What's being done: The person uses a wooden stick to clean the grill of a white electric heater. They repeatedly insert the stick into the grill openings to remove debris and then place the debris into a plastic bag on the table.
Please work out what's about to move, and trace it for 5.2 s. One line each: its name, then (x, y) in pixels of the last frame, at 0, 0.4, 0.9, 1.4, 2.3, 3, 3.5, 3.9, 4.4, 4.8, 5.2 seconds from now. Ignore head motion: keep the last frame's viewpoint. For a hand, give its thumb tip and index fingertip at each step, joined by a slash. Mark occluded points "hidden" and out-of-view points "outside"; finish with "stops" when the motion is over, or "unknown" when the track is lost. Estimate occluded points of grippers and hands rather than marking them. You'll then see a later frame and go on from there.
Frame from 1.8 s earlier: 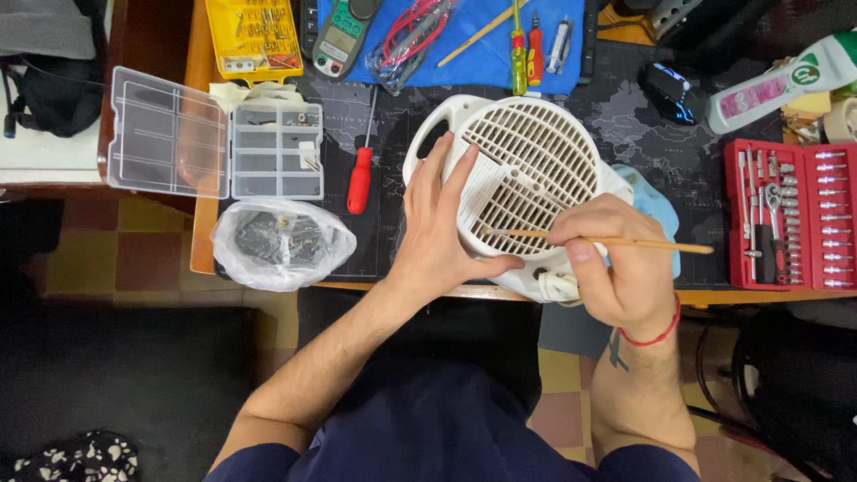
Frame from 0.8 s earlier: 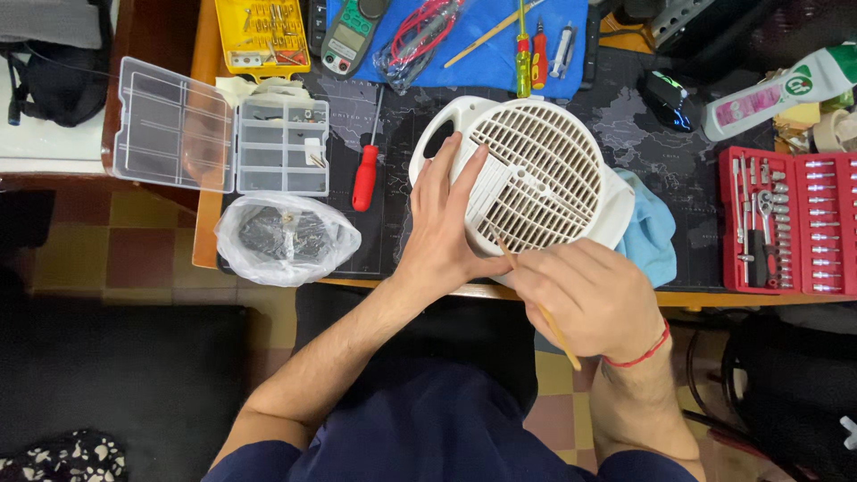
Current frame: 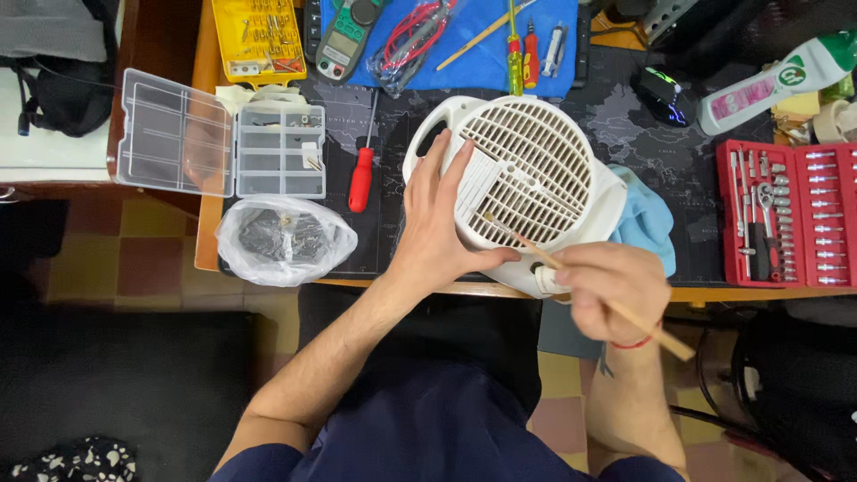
thin wooden-handled brush: (589, 287) (617, 202) (619, 198) (620, 205) (589, 199) (646, 197) (650, 201) (611, 211) (577, 239) (572, 234) (629, 218)
left hand: (520, 261)/(467, 143) (515, 253)/(468, 137) (517, 235)/(510, 195) (495, 216)/(498, 212) (279, 232)/(279, 234) (375, 227)/(370, 204) (517, 244)/(476, 141) (523, 255)/(458, 146) (524, 258)/(459, 148) stops
right hand: (571, 293)/(556, 276) (635, 199)/(611, 198) (643, 192)/(619, 195) (640, 199)/(614, 201) (614, 195)/(600, 195) (655, 195)/(643, 186) (648, 196)/(628, 192) (606, 208)/(582, 204) (564, 237)/(546, 233) (562, 230)/(540, 224) (620, 212)/(596, 207)

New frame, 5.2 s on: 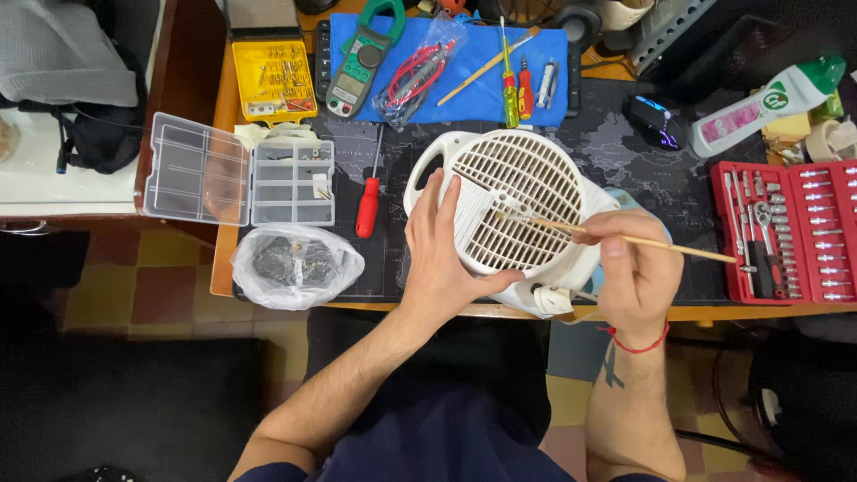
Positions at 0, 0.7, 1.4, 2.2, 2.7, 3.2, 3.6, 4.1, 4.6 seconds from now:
thin wooden-handled brush: (619, 237) (578, 226) (539, 232) (535, 276) (590, 262) (588, 259) (603, 255) (555, 292) (535, 294)
right hand: (609, 232)/(588, 227) (559, 224)/(536, 225) (518, 232)/(508, 237) (525, 267)/(508, 256) (568, 258)/(547, 248) (568, 256)/(550, 244) (574, 245)/(574, 238) (527, 282)/(524, 272) (518, 283)/(516, 273)

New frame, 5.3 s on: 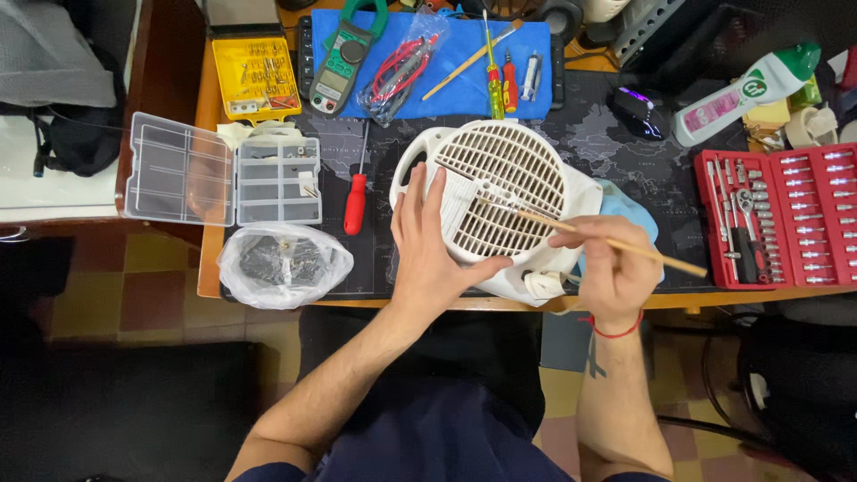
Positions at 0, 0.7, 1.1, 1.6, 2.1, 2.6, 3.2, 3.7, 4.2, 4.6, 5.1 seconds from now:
thin wooden-handled brush: (597, 237) (602, 232) (597, 236) (534, 250) (515, 255) (546, 239) (585, 225) (603, 227) (618, 220) (616, 230) (593, 214)
left hand: (516, 265)/(438, 169) (480, 230)/(482, 215) (448, 227)/(456, 230) (371, 241)/(373, 247) (290, 250)/(290, 260) (264, 255)/(272, 256) (310, 245)/(298, 248) (457, 224)/(422, 154) (504, 271)/(440, 168) (502, 282)/(438, 177) (504, 280)/(441, 182)
right hand: (584, 238)/(569, 230) (614, 232)/(593, 228) (608, 237)/(589, 234) (524, 249)/(512, 242) (504, 249)/(491, 245) (534, 234)/(529, 226) (581, 220)/(572, 210) (605, 226)/(592, 217) (625, 221)/(611, 214) (606, 222)/(600, 217) (562, 212)/(557, 209)

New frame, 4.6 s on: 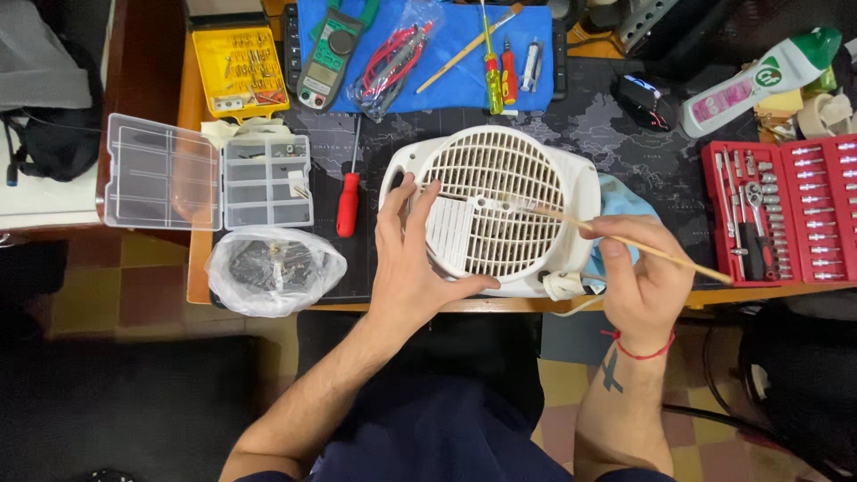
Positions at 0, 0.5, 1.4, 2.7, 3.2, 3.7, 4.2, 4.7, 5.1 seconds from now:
thin wooden-handled brush: (619, 240) (595, 226) (521, 222) (508, 254) (516, 267) (526, 295) (546, 311) (561, 298) (548, 312)
right hand: (608, 232)/(602, 226) (561, 224)/(556, 220) (497, 224)/(498, 222) (483, 255)/(481, 250) (489, 264)/(486, 256) (496, 292)/(494, 281) (514, 309)/(512, 293) (524, 296)/(523, 282) (515, 307)/(513, 292)

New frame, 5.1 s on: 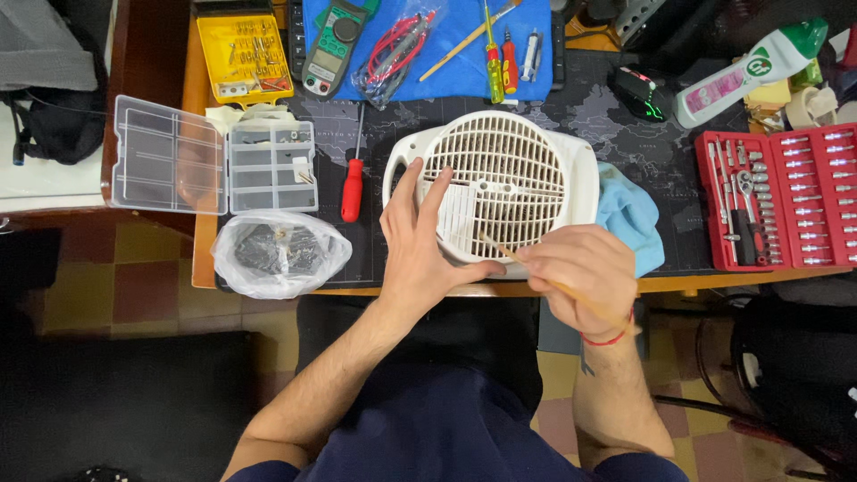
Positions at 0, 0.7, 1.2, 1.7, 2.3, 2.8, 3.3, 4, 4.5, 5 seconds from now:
thin wooden-handled brush: (556, 283) (551, 278) (550, 258) (570, 210) (539, 186) (527, 184) (537, 176) (519, 180) (505, 194) (494, 191)
left hand: (505, 275)/(446, 170) (505, 275)/(447, 171) (506, 275)/(439, 169) (504, 276)/(425, 167) (500, 274)/(419, 163) (498, 276)/(420, 159) (486, 264)/(425, 159) (485, 262)/(419, 159) (487, 267)/(418, 162) (486, 270)/(415, 163)
right hand: (523, 279)/(521, 265) (517, 276)/(512, 264) (517, 258)/(514, 242) (541, 218)/(533, 208) (518, 194)/(508, 180) (513, 190)/(501, 179) (511, 187)/(500, 184) (501, 184)/(487, 183) (490, 196)/(475, 193) (483, 197)/(465, 190)

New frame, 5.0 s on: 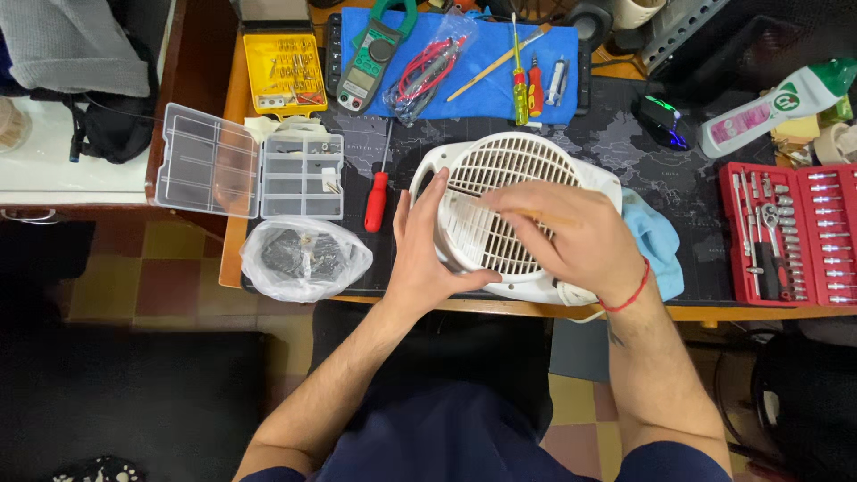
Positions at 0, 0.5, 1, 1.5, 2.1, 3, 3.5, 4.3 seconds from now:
thin wooden-handled brush: (517, 210) (558, 203) (596, 191) (614, 172) (652, 216) (573, 228) (535, 263) (542, 315)
left hand: (504, 287)/(441, 180) (506, 285)/(440, 177) (506, 286)/(443, 181) (494, 273)/(444, 176) (430, 192)/(423, 155) (524, 283)/(467, 182) (526, 281)/(467, 187) (519, 282)/(465, 188)
right hand: (506, 215)/(489, 208) (533, 212)/(518, 202) (569, 196)/(558, 186) (587, 174)/(574, 169) (641, 214)/(627, 207) (546, 233)/(543, 229) (519, 263)/(515, 260) (514, 304)/(515, 288)

